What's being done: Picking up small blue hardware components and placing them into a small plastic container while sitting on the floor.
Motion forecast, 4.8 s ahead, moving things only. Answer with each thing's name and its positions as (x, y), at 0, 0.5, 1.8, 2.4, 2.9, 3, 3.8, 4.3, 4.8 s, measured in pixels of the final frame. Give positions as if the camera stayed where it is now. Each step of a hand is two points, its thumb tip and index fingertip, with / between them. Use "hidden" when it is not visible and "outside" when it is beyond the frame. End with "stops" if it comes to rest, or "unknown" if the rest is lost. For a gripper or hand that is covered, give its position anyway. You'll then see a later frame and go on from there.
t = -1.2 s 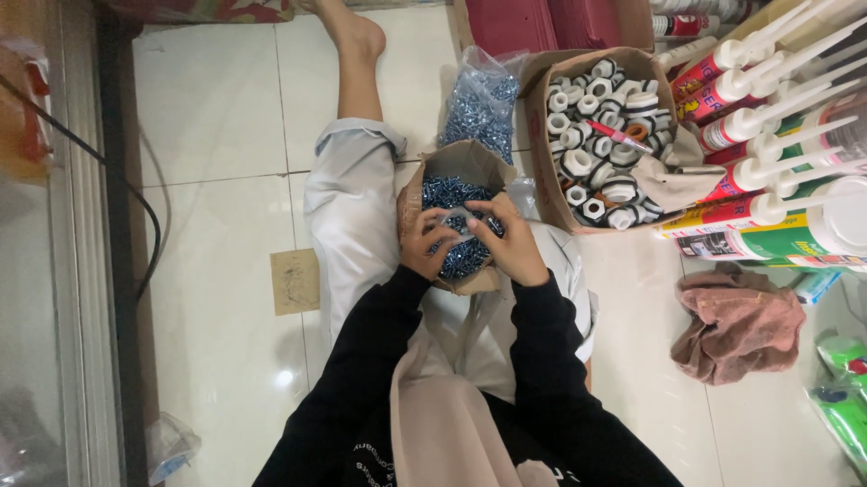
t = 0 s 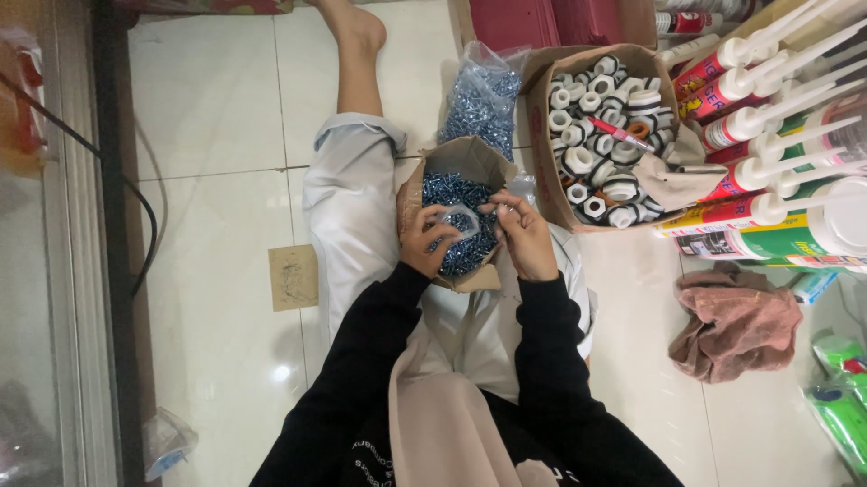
handful of small blue screws: hidden hidden hidden hidden hidden hidden hidden (446, 192) (486, 202)
right hand: (500, 208)/(493, 196) (489, 208)/(480, 195) (486, 199)/(491, 171) (488, 200)/(486, 178) (474, 191)/(465, 171) (461, 185)/(449, 170) (439, 216)/(429, 184) (437, 198)/(431, 189) (497, 191)/(489, 190)

